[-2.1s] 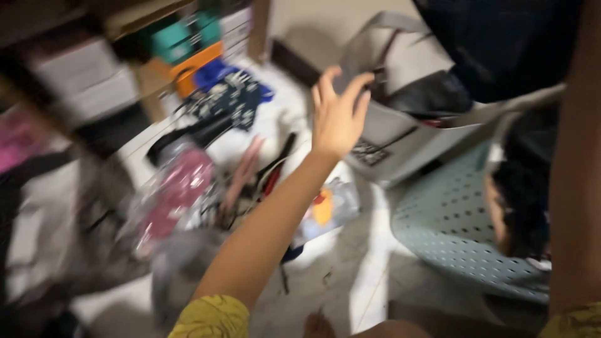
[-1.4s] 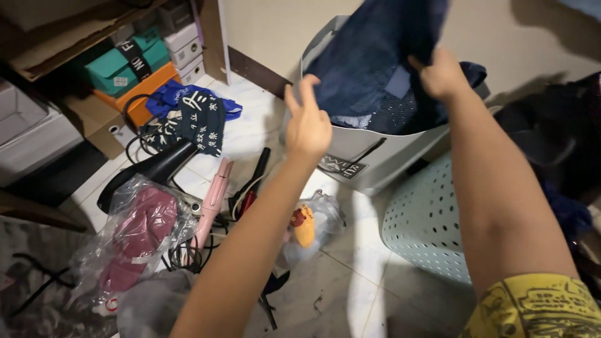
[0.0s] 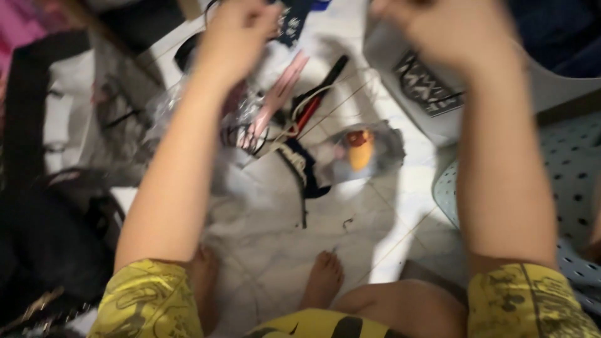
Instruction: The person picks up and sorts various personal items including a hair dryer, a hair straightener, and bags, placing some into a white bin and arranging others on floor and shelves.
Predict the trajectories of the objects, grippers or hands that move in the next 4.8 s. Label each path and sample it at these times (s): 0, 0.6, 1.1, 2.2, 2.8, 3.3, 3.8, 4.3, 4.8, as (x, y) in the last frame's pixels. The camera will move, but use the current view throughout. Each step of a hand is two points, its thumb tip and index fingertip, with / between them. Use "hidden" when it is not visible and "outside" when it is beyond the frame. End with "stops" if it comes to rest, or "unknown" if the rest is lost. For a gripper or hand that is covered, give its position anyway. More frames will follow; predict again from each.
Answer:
large frosted zip pouch of clothes: (249, 188) (243, 164) (241, 69) (337, 50) (380, 46) (365, 41) (336, 65) (315, 87) (301, 86)
left hand: (274, 15)/(270, 18) (237, 167)/(231, 120) (190, 24)/(197, 26) (231, 90)/(243, 90) (332, 81)/(322, 67) (309, 69)/(255, 23) (329, 66)/(323, 52) (259, 35)/(273, 23) (260, 94)/(275, 64)
right hand: (388, 28)/outside (264, 113)/(258, 108) (369, 47)/(336, 62) (365, 61)/(347, 53) (437, 59)/(400, 50) (455, 30)/(437, 25) (349, 43)/(363, 24) (335, 71)/(346, 55) (343, 95)/(301, 55)

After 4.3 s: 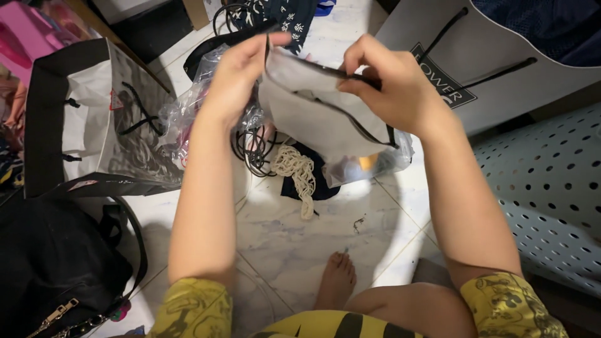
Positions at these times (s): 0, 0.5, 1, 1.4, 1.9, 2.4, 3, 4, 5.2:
large frosted zip pouch of clothes: (324, 108) (309, 110) (302, 114) (295, 114) (294, 105) (310, 89) (302, 72) (333, 55) outside
left hand: (264, 48)/(279, 34) (266, 108)/(281, 79) (246, 126)/(257, 82) (240, 145)/(253, 82) (245, 140)/(252, 77) (257, 65)/(247, 70) (208, 50)/(203, 37) outside (311, 14)/outside
right hand: (343, 85)/(355, 69) (351, 109)/(308, 70) (357, 112)/(299, 73) (362, 109)/(291, 69) (382, 107)/(309, 68) (371, 55)/(374, 62) (406, 35)/(414, 22) (454, 7)/(487, 7) (436, 4)/outside

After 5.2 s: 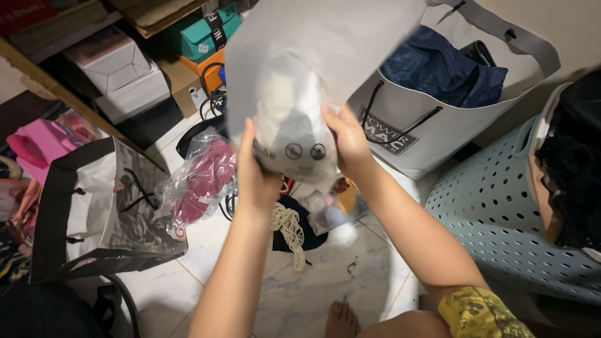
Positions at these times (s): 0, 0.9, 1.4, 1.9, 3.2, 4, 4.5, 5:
large frosted zip pouch of clothes: (300, 89) (253, 158) (323, 101) (396, 45) (347, 117) stops
small clear drawstring pouch with orange print: (336, 202) (336, 202) (336, 202) (336, 202) (313, 202) (292, 205) (280, 221) (290, 212)
small gray sock: hidden hidden hidden hidden hidden (341, 190) (336, 190) (301, 190)
left hand: (246, 120)/(267, 107) (233, 166)/(193, 125) (291, 97)/(276, 67) (341, 85)/(293, 80) (306, 202)/(284, 183) (290, 217)/(269, 195) (250, 236)/(247, 219) (280, 182)/(286, 179)
right hand: (328, 107)/(317, 95) (295, 141)/(273, 131) (359, 108)/(340, 86) (423, 8)/(419, 5) (331, 92)/(329, 97) (306, 223)/(305, 203) (336, 207)/(337, 195) (308, 201)/(317, 194)

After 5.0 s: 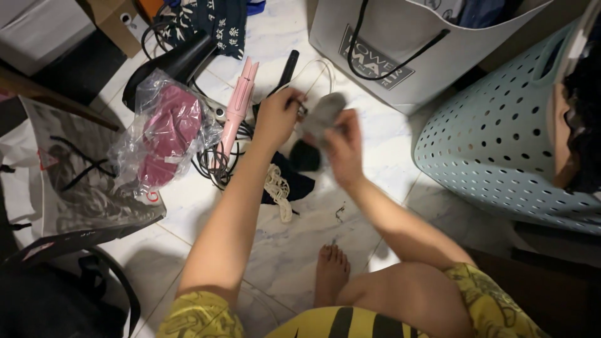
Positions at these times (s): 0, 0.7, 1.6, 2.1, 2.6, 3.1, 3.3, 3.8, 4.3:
small clear drawstring pouch with orange print: (308, 146) (338, 129) (341, 101) (327, 101) (329, 106) (346, 124) (347, 115) (404, 35) outside
small gray sock: (322, 115) (354, 76) (332, 86) hidden hidden hidden hidden hidden hidden
left hand: (296, 101)/(302, 98) (327, 108)/(332, 101) (325, 91)/(329, 76) (301, 69)/(301, 60) (324, 74)/(323, 57) (374, 87)/(370, 90) (372, 91)/(368, 84) outside (198, 33)/(174, 7)
right hand: (330, 128)/(342, 119) (355, 96)/(362, 88) (354, 120)/(351, 111) (351, 107)/(352, 92) (325, 73)/(323, 75) (451, 11)/(445, 25) (498, 8)/(487, 23) (361, 78)/outside outside

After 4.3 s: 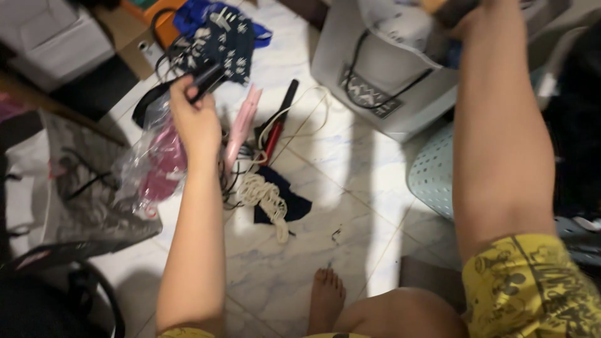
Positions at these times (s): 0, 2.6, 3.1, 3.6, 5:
small clear drawstring pouch with orange print: (449, 11) hidden (396, 21) stops
pink hair curler with white cord: (241, 127) (418, 73) (313, 80) outside (316, 58)
red and black hair iron: (280, 122) (280, 122) (280, 122) hidden (248, 75)
left hand: (208, 98)/(191, 78) (291, 139)/(286, 140) unknown
right hand: outside (394, 13)/outside (300, 97)/(306, 94) (302, 37)/(298, 4) (309, 70)/(302, 46)

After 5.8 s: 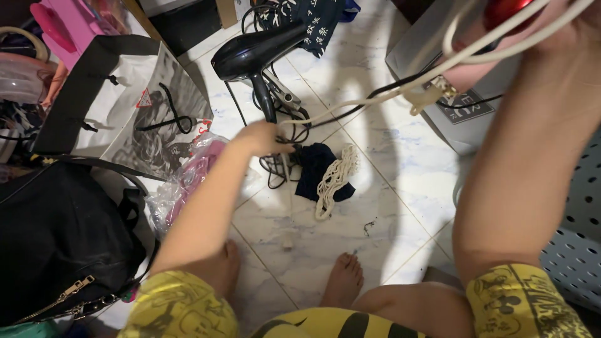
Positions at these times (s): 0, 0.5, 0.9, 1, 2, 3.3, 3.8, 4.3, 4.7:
pink hair curler with white cord: (455, 41) (464, 49) (393, 49) (387, 51) (447, 30) outside outside (346, 7) outside
red and black hair iron: (404, 39) (437, 35) (361, 56) (356, 55) (411, 2) outside (359, 10) (338, 43) outside
left hand: (291, 150)/(284, 136) (254, 70)/(253, 54) unknown

